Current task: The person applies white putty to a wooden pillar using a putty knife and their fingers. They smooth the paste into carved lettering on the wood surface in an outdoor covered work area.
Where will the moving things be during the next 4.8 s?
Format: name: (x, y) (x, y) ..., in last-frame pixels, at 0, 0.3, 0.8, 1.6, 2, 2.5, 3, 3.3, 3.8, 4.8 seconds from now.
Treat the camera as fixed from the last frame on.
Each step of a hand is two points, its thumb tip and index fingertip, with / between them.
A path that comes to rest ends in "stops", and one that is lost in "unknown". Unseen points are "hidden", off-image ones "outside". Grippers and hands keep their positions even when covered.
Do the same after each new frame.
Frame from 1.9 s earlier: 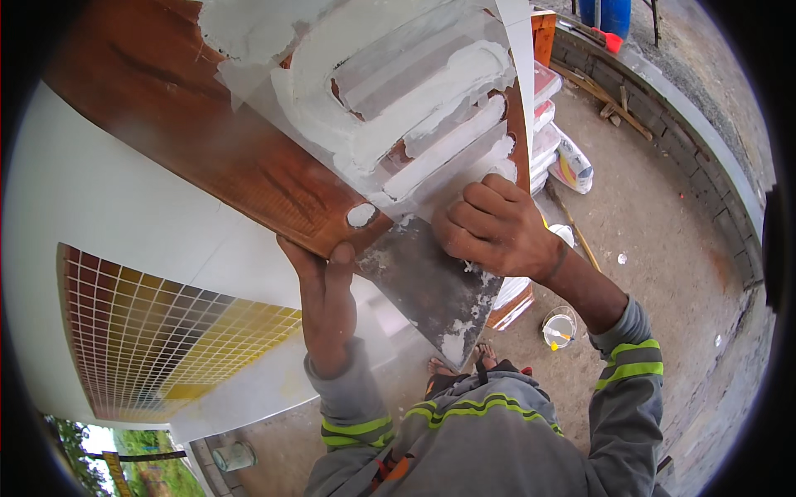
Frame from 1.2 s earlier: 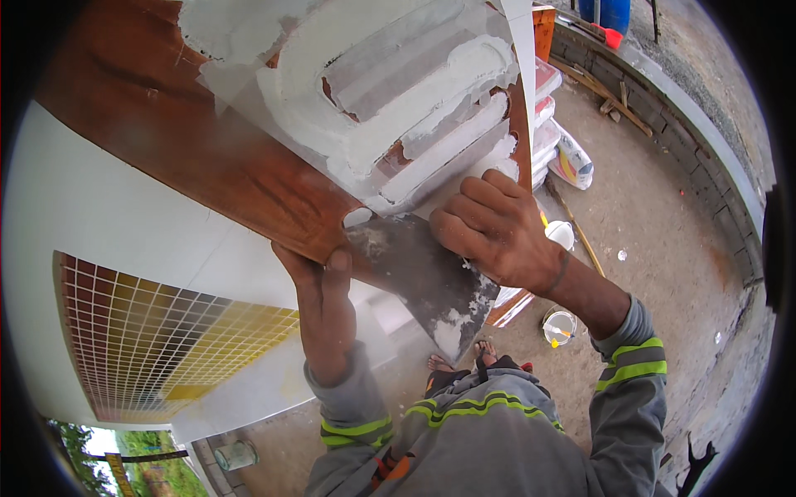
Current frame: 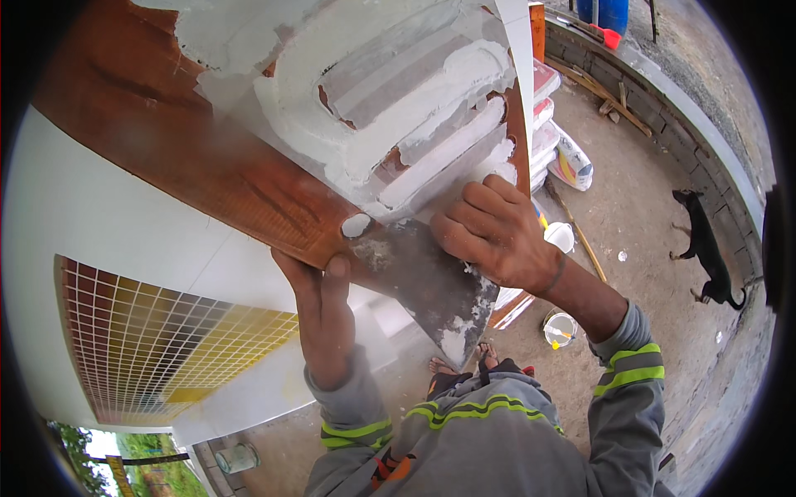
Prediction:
flat metal putty knife: (425, 283) (424, 289) (422, 289) (422, 292) (422, 283) (428, 290) (427, 290) (426, 294) (431, 269) (481, 249)
left hand: (335, 256)/(280, 213) (337, 253)/(282, 213) (333, 254)/(286, 213) (339, 261)/(284, 212) (341, 254)/(288, 212) (331, 258)/(281, 210) (334, 250)/(278, 205) (336, 249)/(278, 204) (342, 256)/(281, 210) (340, 254)/(292, 198)
right hand: (456, 247)/(445, 232) (452, 267)/(444, 252) (457, 250)/(440, 233) (459, 242)/(442, 230) (457, 249)/(444, 234) (458, 247)/(442, 231) (459, 243)/(445, 231) (458, 244)/(439, 228) (454, 258)/(441, 239) (411, 250)/(406, 243)

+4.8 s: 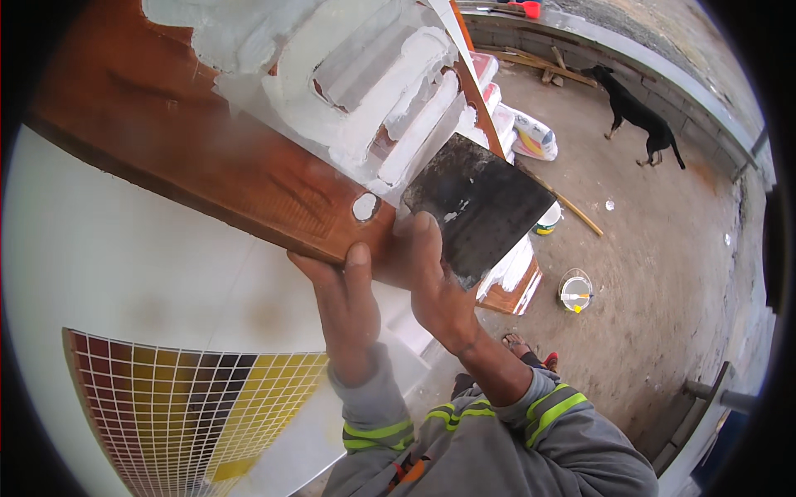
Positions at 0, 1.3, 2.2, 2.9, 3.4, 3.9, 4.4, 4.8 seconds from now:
flat metal putty knife: (476, 205) (472, 190) (480, 205) (481, 207) (478, 195) (611, 215) (599, 213) (587, 195)
left hand: (351, 247)/(293, 214) (357, 240)/(308, 210) (357, 240)/(313, 207) (365, 240)/(318, 208) (367, 238)/(321, 211) (461, 299)/(460, 296) (567, 274)/(560, 270) (418, 333)/(416, 330)
right hand: (415, 226)/(408, 224) (428, 217)/(431, 221) (427, 210)/(408, 232) (423, 209)/(405, 228) (432, 222)/(434, 225) (587, 235)/(571, 241) (589, 242)/(571, 259) (586, 211)/(581, 222)

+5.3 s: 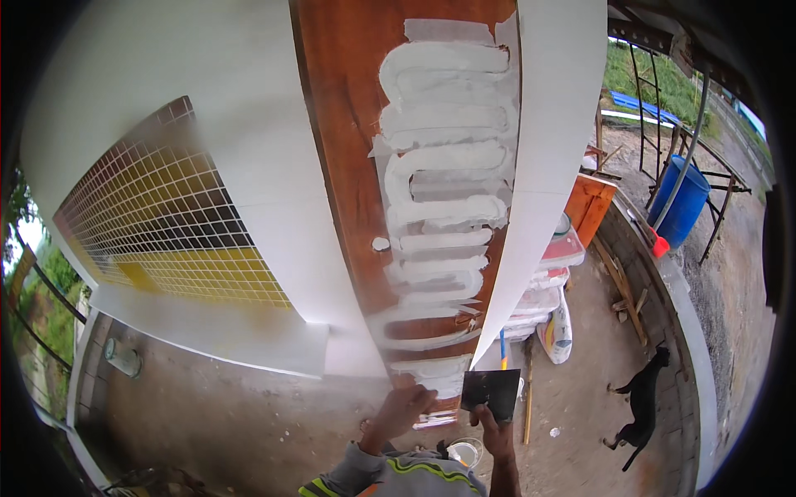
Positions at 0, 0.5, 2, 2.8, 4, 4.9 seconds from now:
flat metal putty knife: (491, 394) (475, 404) (504, 395) (498, 397) (504, 403) (511, 392)
left hand: (431, 401)/(431, 398) (449, 403)/(448, 402) (310, 150)/(321, 131) (301, 182)/(295, 153) (373, 119)/(309, 95) (305, 84)/(305, 84)
right hand: (482, 406)/(477, 410) (458, 416)/(453, 409) (490, 410)/(484, 407) (488, 407)/(482, 414) (493, 413)/(487, 419) (501, 397)/(494, 409)

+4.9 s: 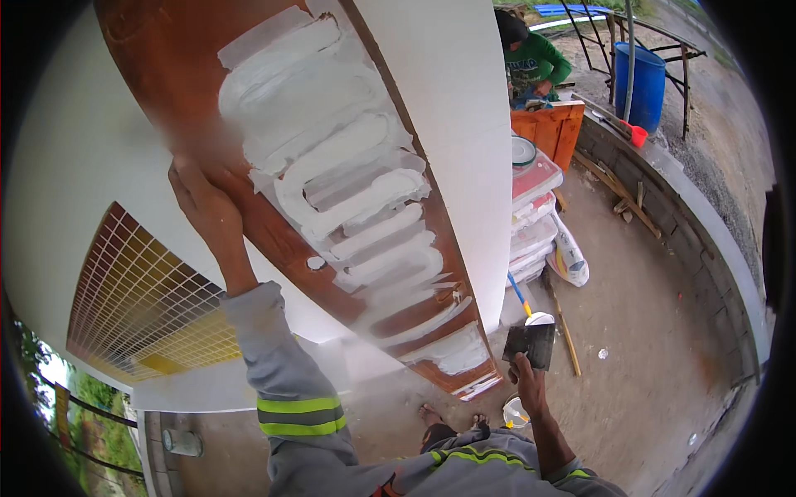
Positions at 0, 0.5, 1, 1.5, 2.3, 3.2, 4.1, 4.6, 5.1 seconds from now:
flat metal putty knife: (530, 345) (518, 344) (527, 345) (542, 351) (542, 360) (545, 362) (543, 362) (550, 363) (552, 367)
left hand: (180, 156)/(191, 149) (177, 160)/(195, 152) (180, 162)/(202, 151) (181, 155)/(212, 157) (185, 151)/(194, 146) (186, 152)/(204, 143) (179, 159)/(206, 153) (190, 149)/(194, 145) (187, 155)/(193, 146)
right hand: (521, 354)/(518, 369) (513, 350)/(512, 367) (520, 351)/(519, 367) (536, 356)/(536, 374) (532, 366)/(525, 376) (535, 368)/(527, 377) (535, 367)/(526, 377) (543, 368)/(529, 379) (543, 371)/(532, 380)

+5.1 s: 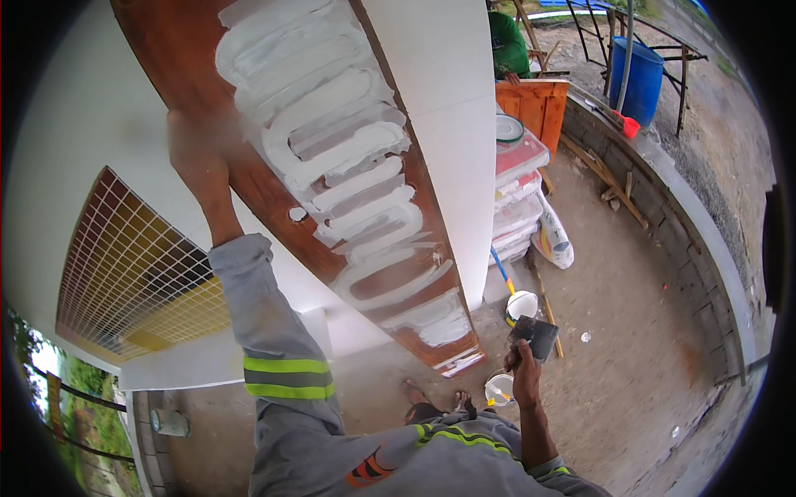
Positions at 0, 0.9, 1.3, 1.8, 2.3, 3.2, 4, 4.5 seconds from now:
flat metal putty knife: (534, 338) (529, 335) (525, 336) (521, 329) (410, 355) (276, 316) (280, 315) (282, 315)
left hand: (180, 113)/(185, 107) (181, 112)/(192, 105) (170, 121)/(191, 110) (173, 126)/(191, 116) (367, 354)/(375, 343) (258, 321)/(266, 319) (261, 318)/(270, 317) (263, 319)/(273, 318)
right hand: (525, 342)/(514, 351) (519, 338)/(508, 349) (517, 340)/(507, 353) (507, 342)/(500, 354) (403, 372)/(400, 356) (409, 172)/(400, 156) (406, 167)/(399, 157) (437, 216)/(441, 211)

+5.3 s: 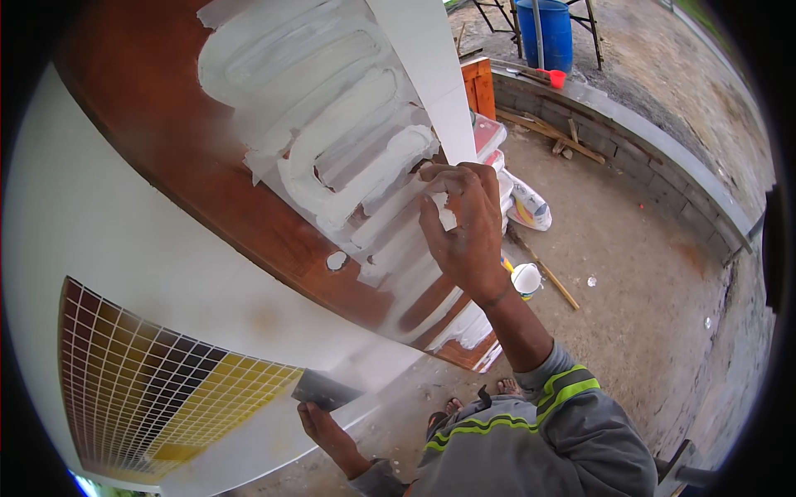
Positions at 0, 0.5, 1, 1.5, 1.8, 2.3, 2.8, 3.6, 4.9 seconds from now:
flat metal putty knife: (325, 391) (321, 391) (321, 387) (321, 388) (321, 387) (323, 390) (388, 401) (474, 440) (470, 492)
left hand: (308, 404)/(317, 400) (304, 404)/(311, 396) (303, 401)/(314, 398) (303, 401)/(314, 396) (304, 401)/(312, 394) (305, 402)/(313, 396) (360, 386)/(367, 383) (456, 418)/(450, 411) outside
right hand: (430, 200)/(435, 183) (429, 198)/(436, 179) (429, 192)/(437, 174) (428, 183)/(439, 166) (427, 180)/(435, 162) (465, 222)/(482, 201) (516, 289)/(525, 290) (474, 408)/(459, 413) (485, 494)/(488, 494)

